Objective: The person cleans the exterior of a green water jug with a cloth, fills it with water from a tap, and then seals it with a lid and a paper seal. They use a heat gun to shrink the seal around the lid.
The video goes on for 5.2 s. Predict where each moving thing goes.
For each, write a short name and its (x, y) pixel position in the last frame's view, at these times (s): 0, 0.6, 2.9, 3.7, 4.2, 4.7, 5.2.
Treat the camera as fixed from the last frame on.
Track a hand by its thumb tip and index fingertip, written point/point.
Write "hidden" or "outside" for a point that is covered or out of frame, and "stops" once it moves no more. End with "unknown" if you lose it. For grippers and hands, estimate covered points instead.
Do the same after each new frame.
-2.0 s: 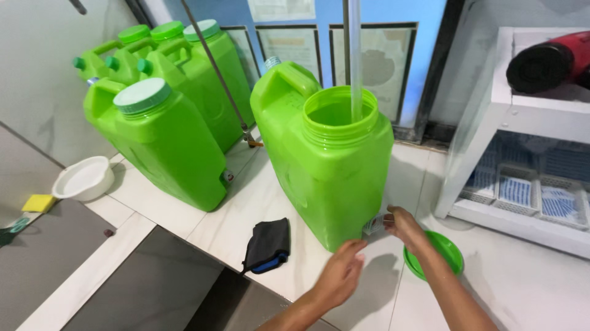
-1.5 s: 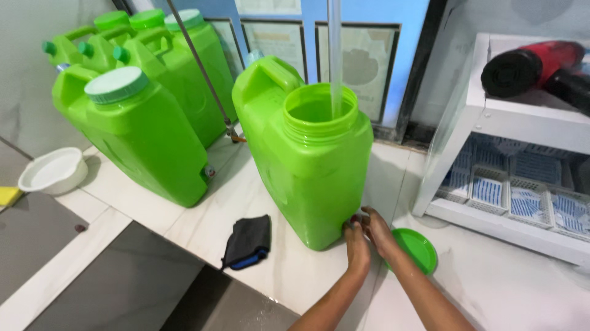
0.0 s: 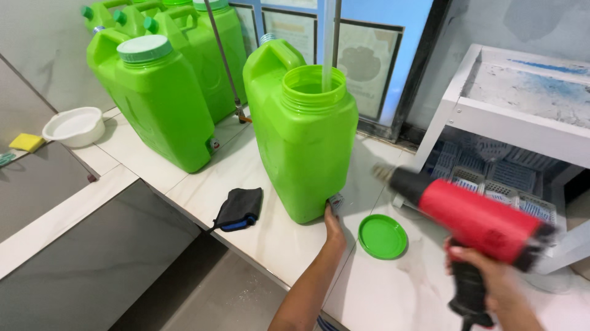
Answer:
black and blue cloth: (239, 209) (239, 209) (235, 208) (241, 127) (255, 95) (261, 173) (267, 188)
red and black heat gun: (475, 225) (411, 231) hidden hidden hidden hidden (498, 74)
left hand: (328, 207)/(331, 204) (326, 208)/(330, 204) (255, 215)/(244, 201) (244, 55)/(251, 38) (296, 33)/(311, 52) (279, 39)/(293, 55) (277, 45)/(289, 53)
right hand: (458, 256)/(454, 246) (398, 251)/(397, 253) (384, 208)/(379, 207) (248, 144)/(245, 123) (254, 102)/(268, 80) (263, 184)/(258, 165) (274, 197)/(268, 178)

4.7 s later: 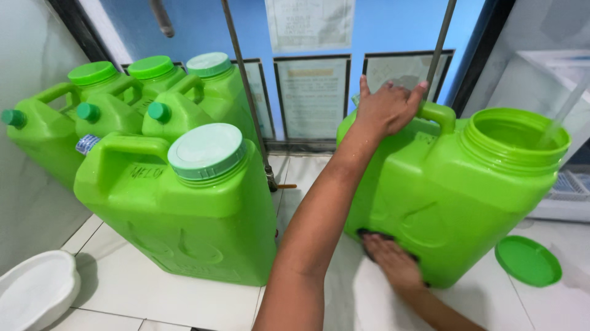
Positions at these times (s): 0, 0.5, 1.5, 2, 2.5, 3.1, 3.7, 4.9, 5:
black and blue cloth: (385, 246) (423, 266) (495, 217) (419, 113) (476, 220) (466, 268) (419, 163) (475, 286) (478, 275)
left hand: (422, 86)/(405, 100) (420, 93)/(409, 99) (418, 98)/(409, 98) (409, 98)/(398, 91) (408, 100)/(398, 93) (413, 102)/(412, 94) (411, 104)/(412, 97) (410, 109)/(414, 93) (411, 109)/(415, 92)
right hand: (382, 257)/(365, 237) (421, 271)/(405, 251) (502, 201)/(487, 189) (462, 119)/(441, 124) (446, 182)/(430, 188) (449, 269)/(491, 255) (391, 123)/(401, 110) (453, 291)/(436, 271) (467, 285)/(465, 266)

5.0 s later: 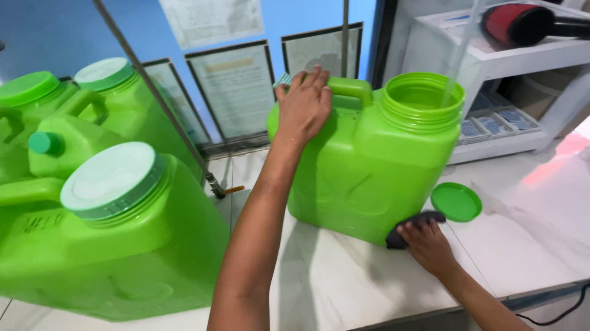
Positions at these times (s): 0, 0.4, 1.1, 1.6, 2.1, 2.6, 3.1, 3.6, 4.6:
black and blue cloth: (413, 228) (442, 176) (443, 174) (420, 167) (404, 223) (364, 182) (403, 196) (459, 160) (407, 211)
left hand: (323, 89)/(324, 72) (325, 89)/(325, 73) (325, 91)/(323, 76) (326, 92)/(318, 75) (316, 85)/(306, 69) (316, 85)/(309, 69) (324, 93)/(318, 73) stops
right hand: (406, 239)/(401, 223) (442, 157)/(436, 147) (453, 153)/(437, 144) (402, 136)/(387, 144) (396, 221)/(406, 203) (331, 191)/(324, 167) (373, 199)/(371, 181) (442, 153)/(452, 125) (404, 198)/(395, 189)

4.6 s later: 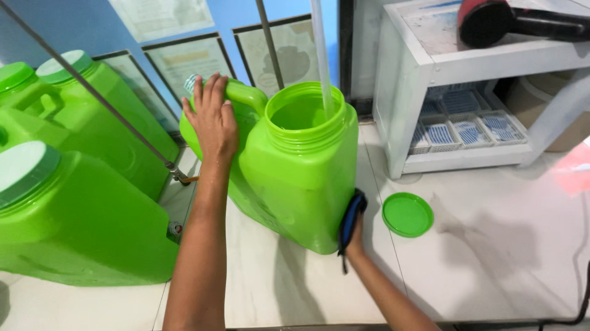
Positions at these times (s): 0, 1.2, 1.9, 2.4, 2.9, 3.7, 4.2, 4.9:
black and blue cloth: (351, 222) (243, 273) (210, 259) stops
pale green jug lid: (20, 173) (20, 173) (9, 171) (15, 166) (18, 173) (2, 174) (187, 198) (210, 264)
green water jug with handwritten label: (78, 225) (78, 225) (78, 225) (78, 225) (78, 225) (78, 225) (78, 225) (66, 229)
left hand: (228, 105)/(226, 79) (12, 269)/(4, 251) outside outside outside outside outside outside
right hand: (354, 208)/(352, 197) (246, 263)/(234, 237) outside/(21, 139) outside outside outside (201, 175)/(196, 176) (202, 176)/(208, 180)

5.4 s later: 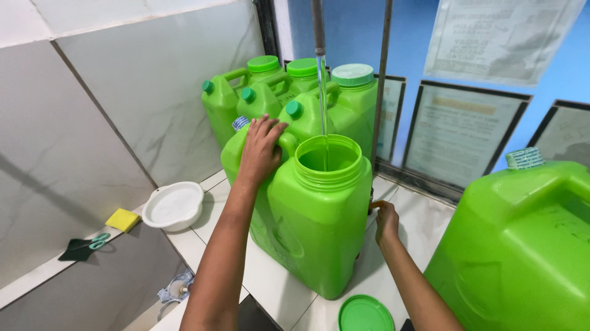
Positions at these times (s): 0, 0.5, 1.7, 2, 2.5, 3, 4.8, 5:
black and blue cloth: (407, 325) (407, 325) (407, 325) outside outside outside outside outside
left hand: (273, 149)/(283, 122) (253, 229)/(244, 199) outside/(245, 307) outside/(290, 327) outside outside outside/(494, 322) outside/(370, 317)
right hand: (388, 204)/(386, 205) (401, 279)/(402, 262) (386, 256)/(387, 234) outside outside outside outside outside

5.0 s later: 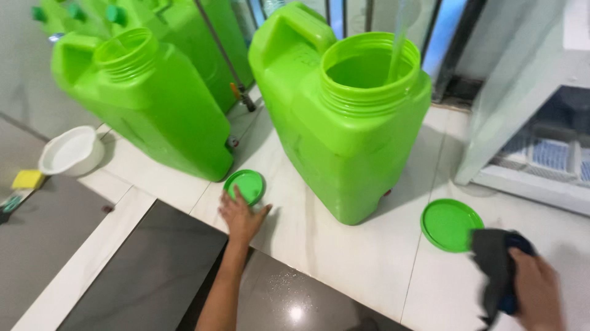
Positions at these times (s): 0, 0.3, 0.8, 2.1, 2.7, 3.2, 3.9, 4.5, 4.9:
black and blue cloth: (500, 268) (513, 316) (303, 233) (199, 207) (229, 206) (159, 195) (96, 248) (393, 306) (476, 315)
pale green jug lid: (244, 187) (249, 186) (203, 198) (140, 221) (273, 209) stops
left hand: (272, 206)/(232, 184) (268, 202)/(229, 180) (179, 200)/(185, 204) (124, 229)/(109, 225) (274, 235)/(260, 189) (111, 292)/(115, 281) (93, 308)/(85, 293) (224, 279)/(232, 262) (295, 279)/(303, 263)
right hand: (506, 269)/(512, 257) (472, 294)/(505, 285) (285, 230)/(294, 210) (194, 211)/(185, 200) (217, 212)/(217, 192) (151, 199)/(144, 186) (92, 233)/(87, 231) (372, 279)/(391, 267) (454, 288)/(478, 276)

